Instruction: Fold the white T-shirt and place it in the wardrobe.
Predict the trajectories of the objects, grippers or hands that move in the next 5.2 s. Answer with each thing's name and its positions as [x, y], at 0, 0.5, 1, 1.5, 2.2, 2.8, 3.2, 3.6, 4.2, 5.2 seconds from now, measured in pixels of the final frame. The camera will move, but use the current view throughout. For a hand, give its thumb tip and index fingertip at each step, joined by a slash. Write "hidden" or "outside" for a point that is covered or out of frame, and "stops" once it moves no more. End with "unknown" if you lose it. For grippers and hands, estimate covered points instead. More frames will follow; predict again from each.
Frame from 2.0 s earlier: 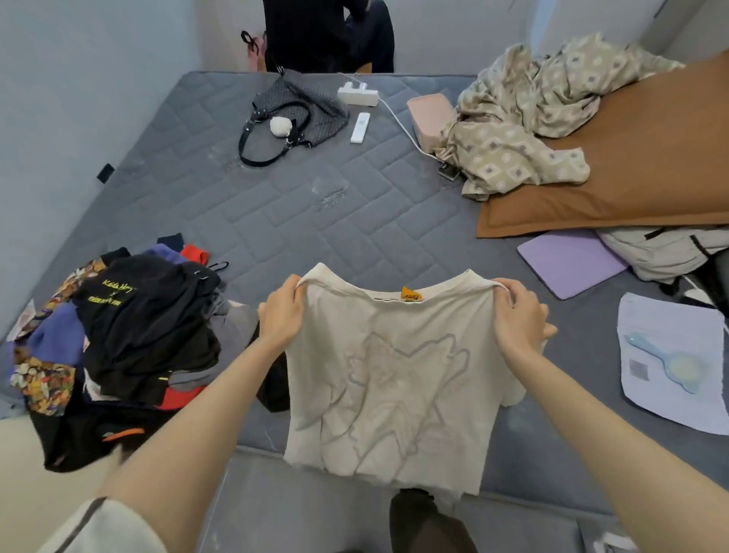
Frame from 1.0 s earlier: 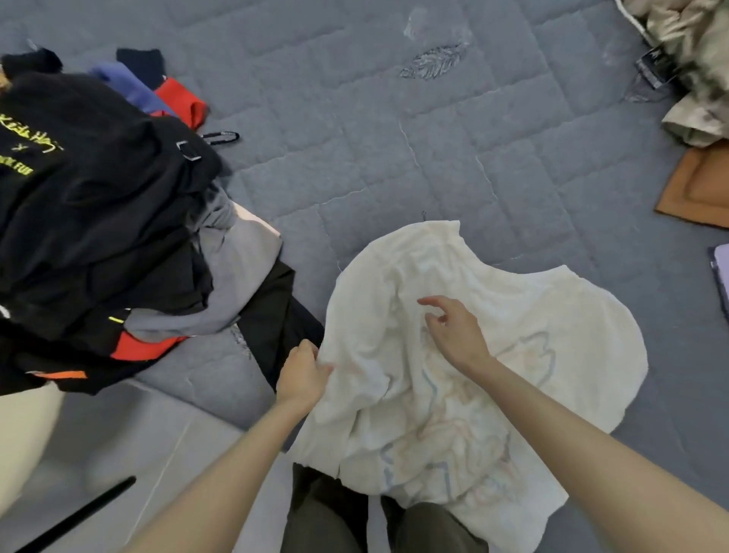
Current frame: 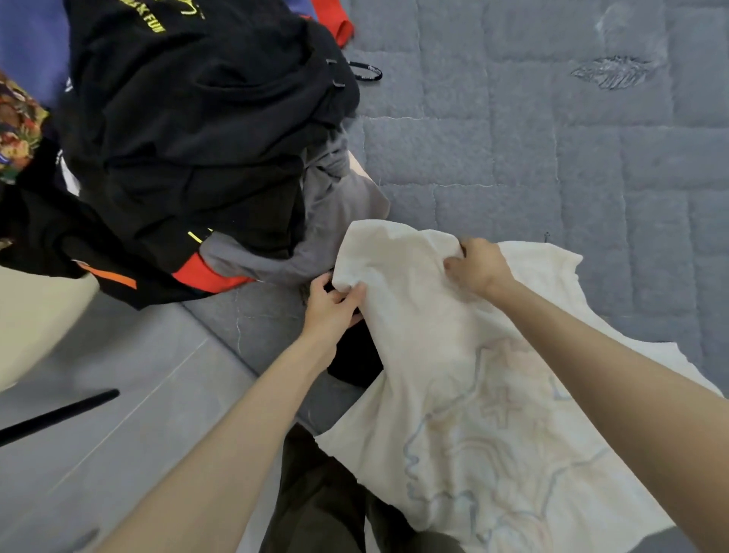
white printed T-shirt: [496, 399] [489, 390] [511, 413] [530, 441] [545, 440] [513, 414] [508, 392] [516, 410] [497, 402] [610, 462]
left hand: [360, 284]/[343, 272] [384, 341]/[388, 307] [382, 317]/[376, 292] [417, 366]/[413, 340] [446, 396]/[432, 411] [395, 339]/[402, 348] [423, 362]/[391, 345] [424, 388]/[434, 408] [581, 475]/[579, 464] outside
right hand: [455, 257]/[456, 256] [421, 246]/[398, 219] [492, 301]/[500, 298] [494, 360]/[492, 328] [581, 367]/[569, 351] [509, 265]/[529, 266] [477, 271]/[504, 265] [529, 311]/[533, 317] [710, 511]/[709, 484] outside

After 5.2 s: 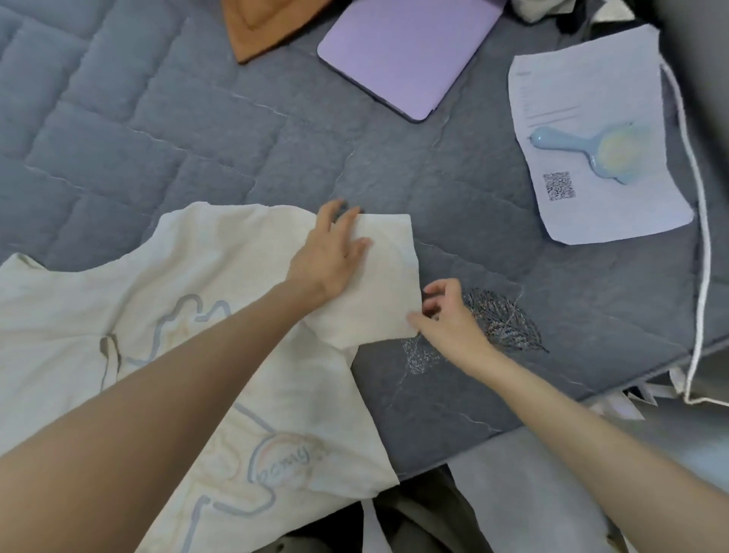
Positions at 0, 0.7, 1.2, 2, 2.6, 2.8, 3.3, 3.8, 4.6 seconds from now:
white printed T-shirt: [199, 359] [170, 417] [140, 421] [164, 406] [142, 479] [162, 490] [173, 504] [188, 480] [185, 475]
left hand: [365, 233]/[357, 205] [260, 249]/[276, 249] [95, 354]/[108, 321] [89, 335]/outside outside/[31, 463] outside/[49, 513] outside [141, 447]/[144, 400] [54, 463]/[51, 420]
right hand: [405, 313]/[419, 295] [352, 354]/[358, 347] [208, 412]/[213, 409] [207, 280]/[209, 202] [255, 377]/[240, 376] [288, 431]/[276, 425] [303, 495]/[308, 465] [265, 350]/[297, 356] [263, 389]/[241, 346]

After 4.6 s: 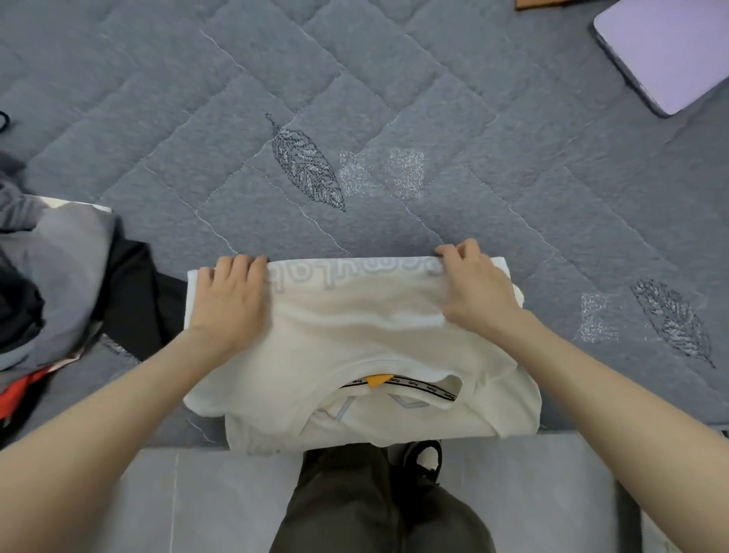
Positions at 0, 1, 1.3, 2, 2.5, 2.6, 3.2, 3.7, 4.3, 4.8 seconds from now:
white printed T-shirt: [362, 348] [366, 215] [370, 201] [372, 255] [375, 255] [382, 257] [375, 254] [374, 256] [376, 265] [382, 268]
left hand: [253, 294]/[257, 257] [159, 51]/[176, 32] [178, 120]/[212, 87] [232, 334]/[270, 273] [252, 199]/[219, 187] [243, 179]/[220, 183] [270, 171]/[265, 138] [377, 200]/[376, 165] [395, 196]/[381, 204] [438, 197]/[411, 182]
right hand: [455, 298]/[443, 255] [506, 47]/[477, 16] [498, 118]/[473, 95] [512, 332]/[511, 315] [454, 246]/[448, 214] [436, 228]/[425, 190] [410, 212]/[404, 173] [497, 253]/[487, 222] [469, 314]/[440, 303] [467, 342]/[453, 351]

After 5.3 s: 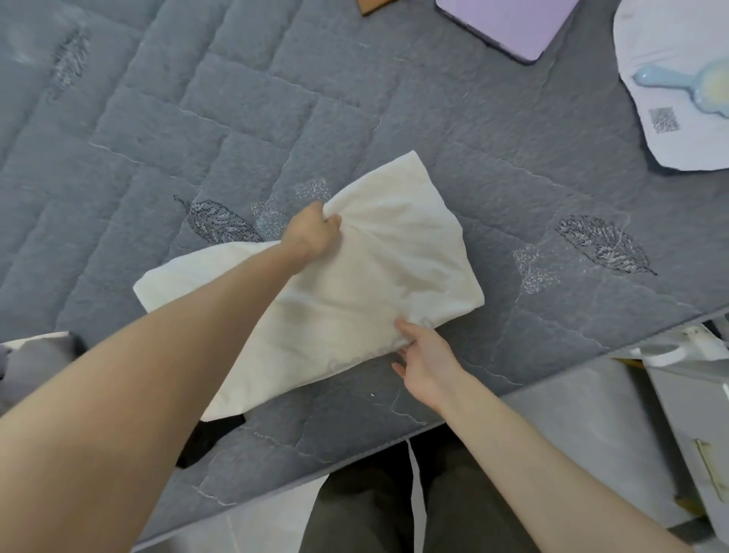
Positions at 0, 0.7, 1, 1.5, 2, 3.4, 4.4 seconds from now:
white printed T-shirt: [325, 294] outside [484, 36] [438, 259] [434, 273] [436, 274] [443, 262]
left hand: [333, 215]/[325, 220] outside [361, 65]/[360, 71] [366, 314]/[354, 316] [397, 298]/[355, 266] [375, 314]/[381, 306] [404, 293]/[399, 267]
right hand: [389, 323]/[393, 314] outside [612, 57]/[608, 74] [509, 317]/[525, 318] [425, 231]/[404, 218] [491, 337]/[451, 302] [493, 305]/[469, 278]

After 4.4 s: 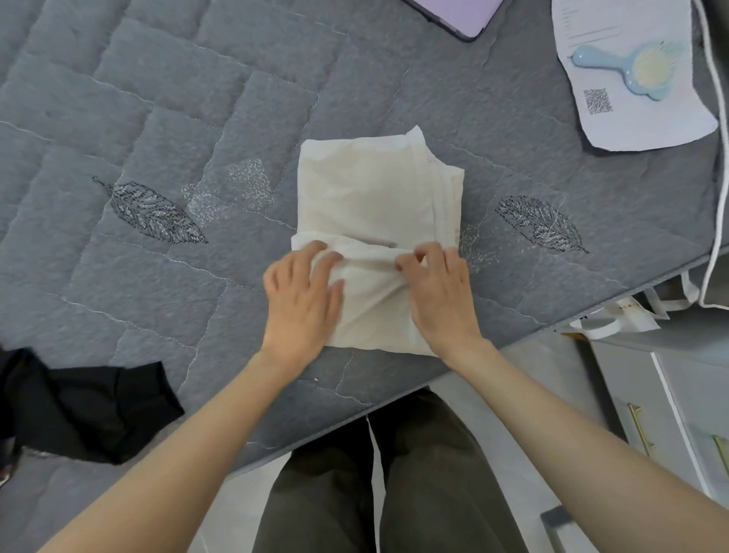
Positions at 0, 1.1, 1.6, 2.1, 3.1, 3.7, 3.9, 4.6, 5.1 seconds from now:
white printed T-shirt: [378, 245] [373, 222] [371, 220] [375, 221] outside hidden hidden hidden hidden
left hand: [338, 278]/[333, 252] [301, 203]/[261, 182] [363, 206]/[349, 171] [314, 198]/[295, 206] outside unknown
right hand: [429, 287]/[405, 261] [437, 196]/[458, 157] [384, 225]/[395, 187] [395, 215]/[435, 209] outside unknown

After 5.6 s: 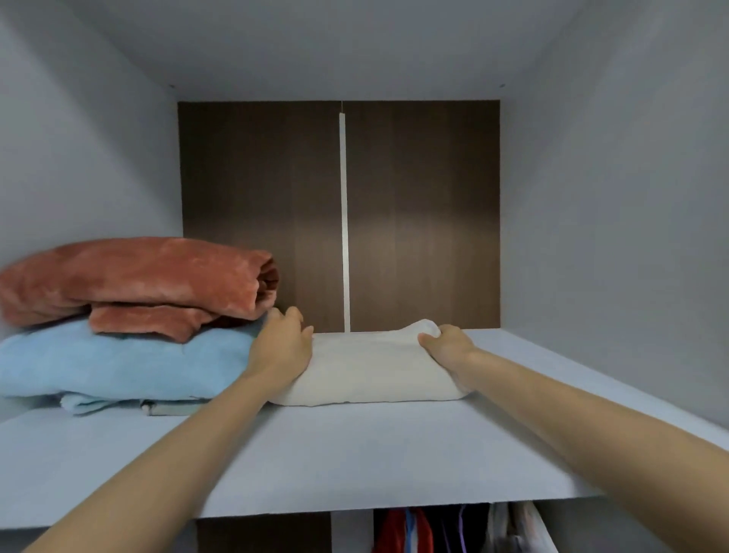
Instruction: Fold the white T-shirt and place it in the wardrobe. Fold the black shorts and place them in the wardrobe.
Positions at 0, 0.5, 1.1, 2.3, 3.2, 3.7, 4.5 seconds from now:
left hand: [307, 323]/[298, 325] [350, 343]/[351, 338] [328, 347]/[330, 331] unknown
right hand: [422, 332]/[430, 335] [395, 336]/[379, 341] [400, 348]/[390, 337] unknown

